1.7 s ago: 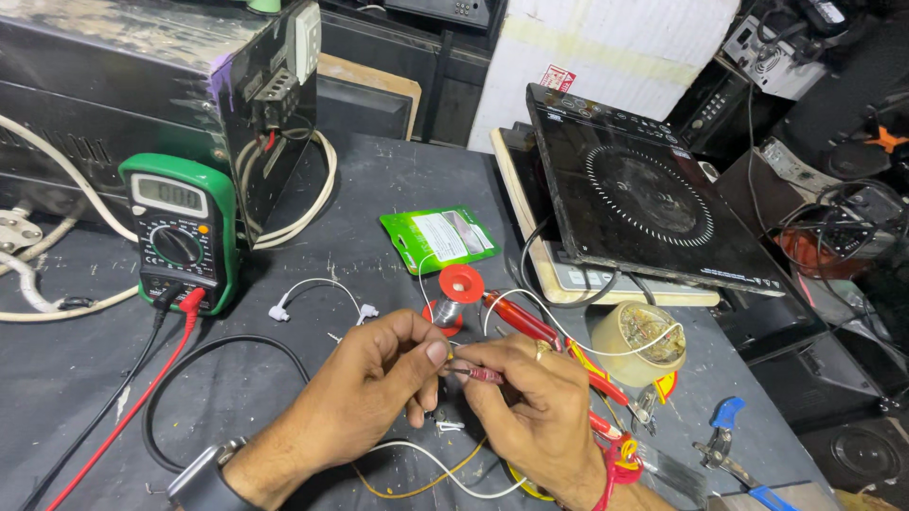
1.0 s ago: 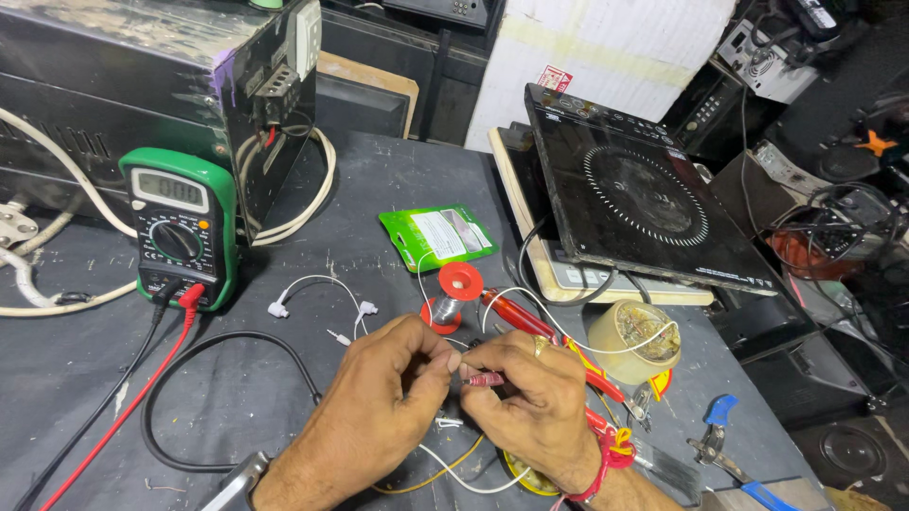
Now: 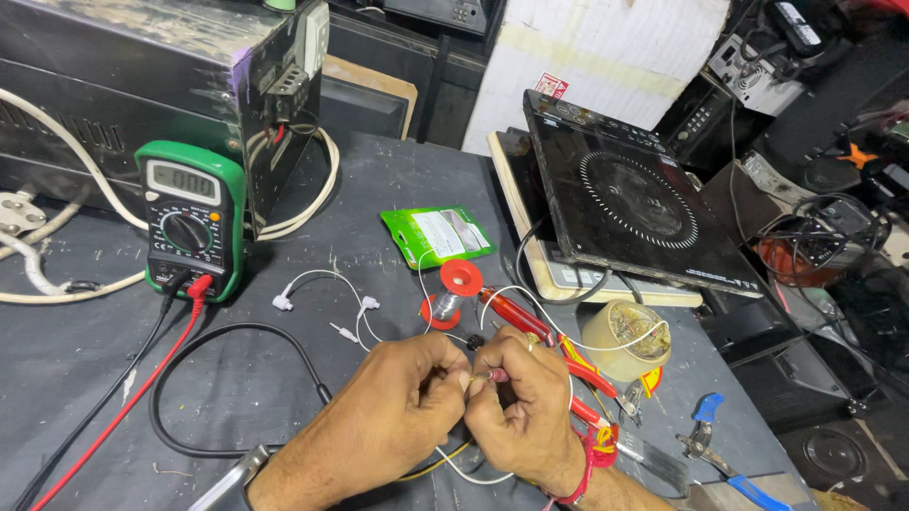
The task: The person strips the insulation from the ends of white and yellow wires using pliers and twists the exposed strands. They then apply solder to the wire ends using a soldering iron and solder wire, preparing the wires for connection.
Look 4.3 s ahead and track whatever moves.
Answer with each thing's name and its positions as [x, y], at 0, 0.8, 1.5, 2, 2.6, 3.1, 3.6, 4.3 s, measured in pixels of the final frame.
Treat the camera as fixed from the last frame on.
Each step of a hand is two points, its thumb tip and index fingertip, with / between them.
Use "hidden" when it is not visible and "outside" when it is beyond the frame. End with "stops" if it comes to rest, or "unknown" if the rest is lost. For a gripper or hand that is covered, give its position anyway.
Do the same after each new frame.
small pink screwdriver: [497, 376] [505, 395] [490, 399] [495, 405] [561, 339] [532, 349] [505, 358] [505, 358]
thin yellow wire with yellow tip: [467, 383] [470, 366] [465, 366] [466, 365] [464, 354] [459, 350] [460, 338] [469, 378]
left hand: [461, 380]/[455, 393] [462, 366]/[464, 375] [461, 368]/[462, 378] [459, 371]/[467, 382] [449, 364]/[458, 365] [444, 351]/[459, 354] [449, 342]/[458, 336] [462, 380]/[473, 377]
right hand: [482, 380]/[488, 378] [487, 372]/[541, 363] [475, 378]/[493, 369] [475, 376]/[497, 373] [531, 324]/[554, 313] [496, 351]/[519, 345] outside outside

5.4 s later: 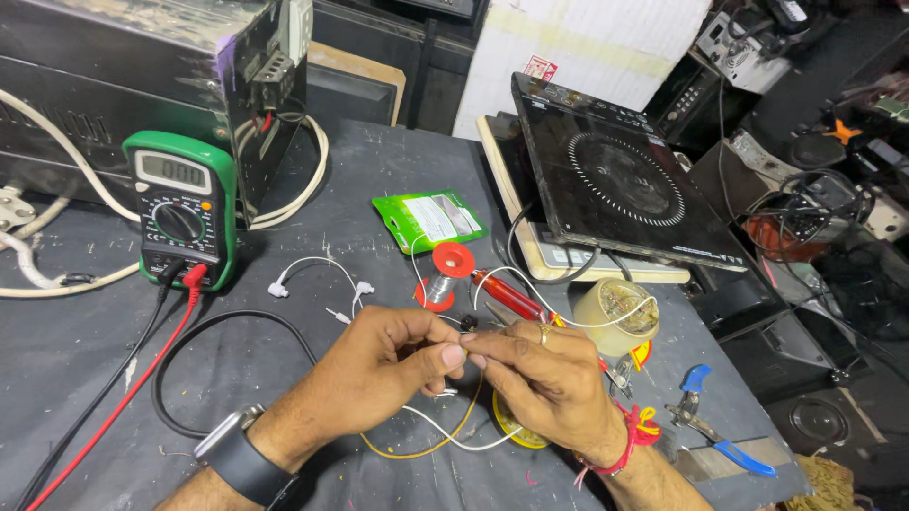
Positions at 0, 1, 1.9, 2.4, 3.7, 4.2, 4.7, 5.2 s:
small steel scalpel blade: hidden [482, 348] [465, 349] [482, 331] [479, 310] [485, 316] [470, 332] [473, 338]
left hand: [458, 354]/[464, 364] [458, 357]/[461, 363] [457, 361]/[457, 363] [449, 350]/[456, 352] [463, 341]/[472, 338] [454, 334]/[465, 346] [452, 333]/[462, 346] [458, 337]/[461, 353]
right hand: [477, 357]/[470, 338] [499, 345]/[513, 303] [485, 361]/[476, 344] [503, 350]/[492, 323] [479, 348]/[481, 333] [497, 346]/[494, 311] [494, 353]/[479, 330] [488, 360]/[482, 337]

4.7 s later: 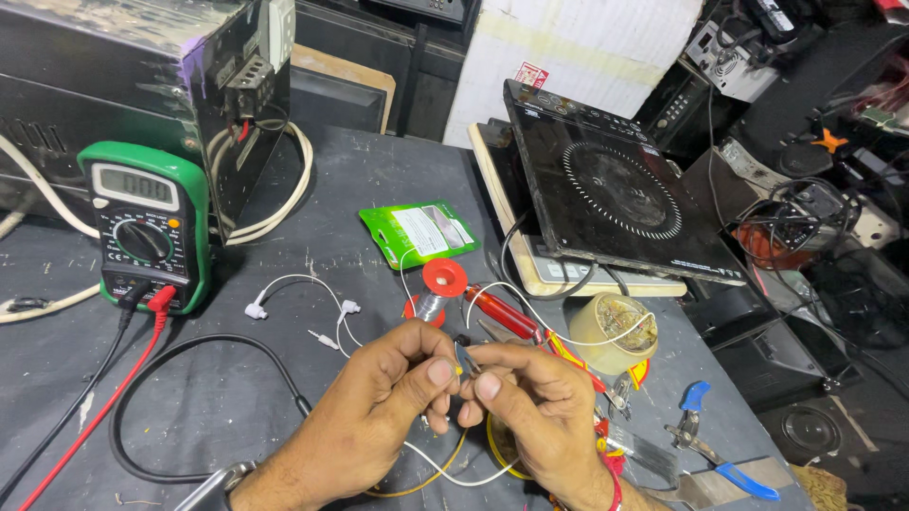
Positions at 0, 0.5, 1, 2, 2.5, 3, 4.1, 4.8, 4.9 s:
small steel scalpel blade: [464, 361] [468, 366] [469, 362] [471, 363] [469, 366] [472, 361] [501, 353] [491, 353] [488, 350]
thin yellow wire with yellow tip: [457, 370] [461, 376] [465, 378] [465, 380] stops
left hand: [446, 366]/[457, 378] [452, 370]/[456, 386] [455, 372]/[454, 393] [457, 371]/[460, 392] [459, 371]/[462, 393] [463, 371]/[464, 384] [460, 376]/[464, 390] [453, 388]/[447, 394] [457, 387]/[449, 393]
right hand: [490, 384]/[474, 357] [484, 390]/[477, 365] [486, 386]/[476, 371] [486, 389]/[477, 369] [486, 389]/[477, 375] [481, 386]/[477, 372] [512, 377]/[515, 338] [474, 391]/[481, 376] [475, 391]/[478, 378]

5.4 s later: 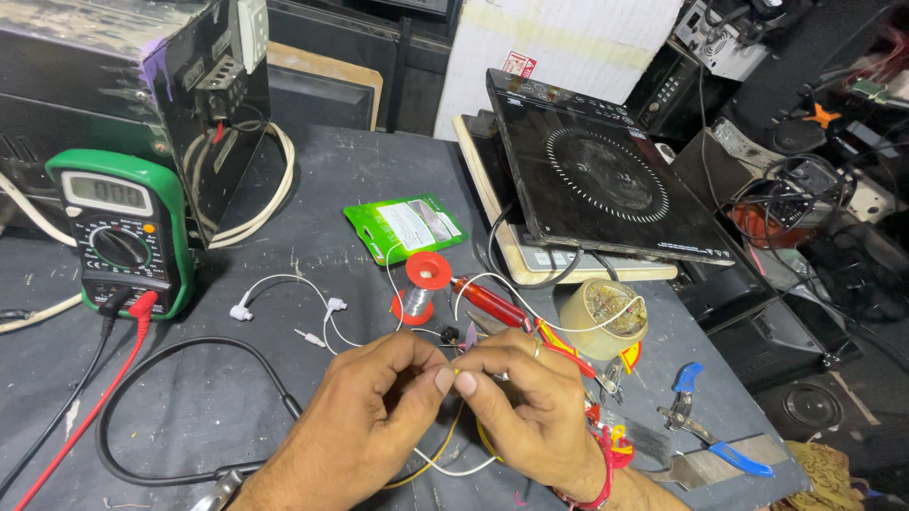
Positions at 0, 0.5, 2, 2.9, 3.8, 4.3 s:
small steel scalpel blade: [470, 336] [459, 334] [466, 337] [431, 458] stops
thin yellow wire with yellow tip: [454, 372] [462, 367] [438, 353] [410, 342] [415, 362] [422, 369]
left hand: [444, 382]/[438, 382] [442, 376]/[451, 349] [426, 355]/[437, 356] [399, 340]/[418, 333] [405, 359]/[418, 347] [413, 372]/[418, 354]
right hand: [463, 377]/[463, 369] [476, 367]/[457, 375] [469, 380]/[465, 379] [480, 360]/[484, 340] [462, 395]/[443, 346] [466, 410]/[442, 359]

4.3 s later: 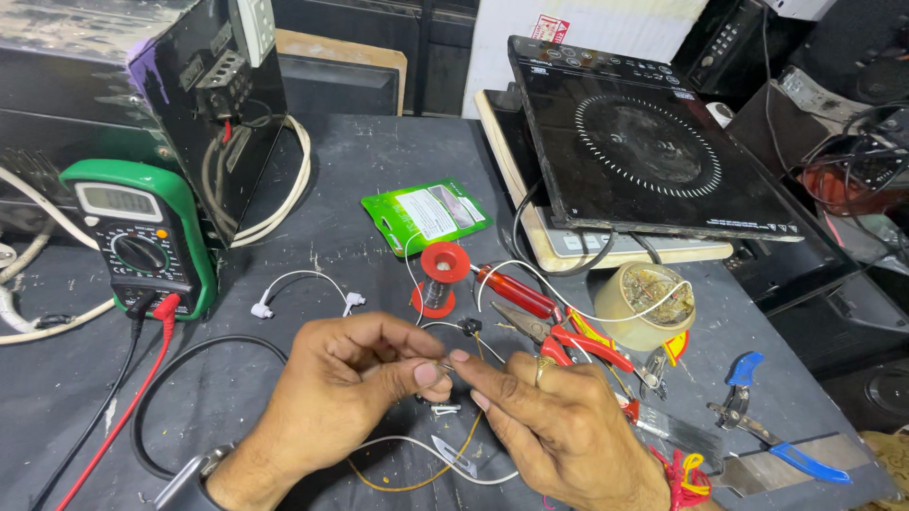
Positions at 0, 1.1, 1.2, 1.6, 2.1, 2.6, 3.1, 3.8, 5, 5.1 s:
small pink screwdriver: hidden [481, 376] [481, 381] [477, 390] [455, 454] [429, 376] [409, 312] hidden [415, 348] [416, 348]
small steel scalpel blade: [453, 456] [453, 456] [453, 456] [453, 456] [453, 456] [453, 456] [444, 458] [479, 362] [432, 336] [431, 336]
thin yellow wire with yellow tip: [442, 368] [453, 365] [452, 369] [457, 374] [474, 382] [417, 332] [401, 297] [412, 317] [431, 327] [432, 327]
left hand: [432, 371]/[438, 351] [442, 384]/[454, 356] [438, 381]/[451, 357] [448, 387]/[458, 369] [482, 386]/[483, 382] [413, 333]/[404, 324] [399, 310]/[404, 292] [410, 345]/[413, 310] [422, 358]/[439, 326] [422, 357]/[437, 332]
right hand: [488, 410]/[459, 359] [490, 393]/[472, 369] [496, 390]/[473, 371] [489, 389]/[466, 388] [466, 405]/[447, 411] [466, 415]/[474, 406] [451, 472]/[461, 455] [495, 371]/[485, 342] [451, 350]/[442, 330] [450, 346]/[442, 331]

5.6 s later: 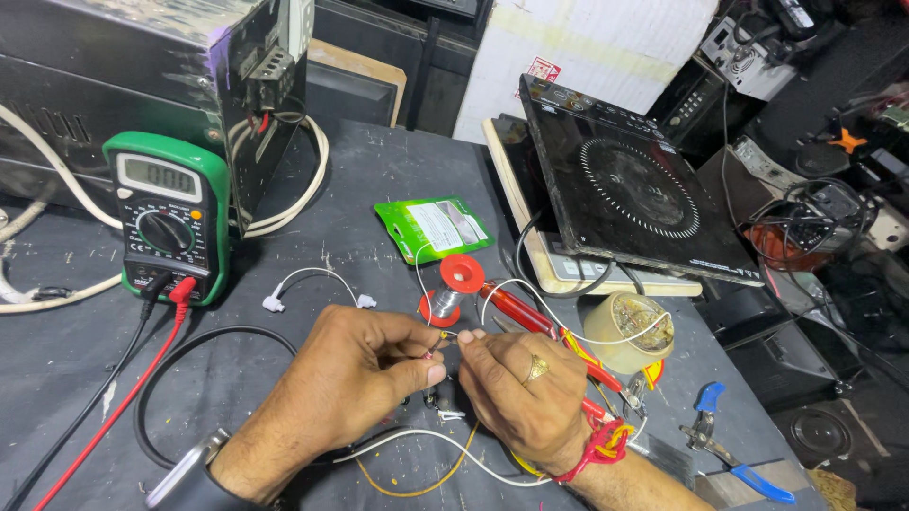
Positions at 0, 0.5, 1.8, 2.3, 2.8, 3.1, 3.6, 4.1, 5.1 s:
small steel scalpel blade: [453, 336] [458, 336] [461, 334] [464, 335] [463, 334] [466, 340] [464, 333] [464, 333] [473, 336]
left hand: [441, 370]/[446, 344] [440, 364]/[435, 344] [442, 361]/[450, 334] [434, 360]/[453, 337] [449, 365]/[451, 339] [403, 371]/[456, 336] [445, 370]/[446, 338] [442, 361]/[444, 340] [439, 358]/[458, 339]

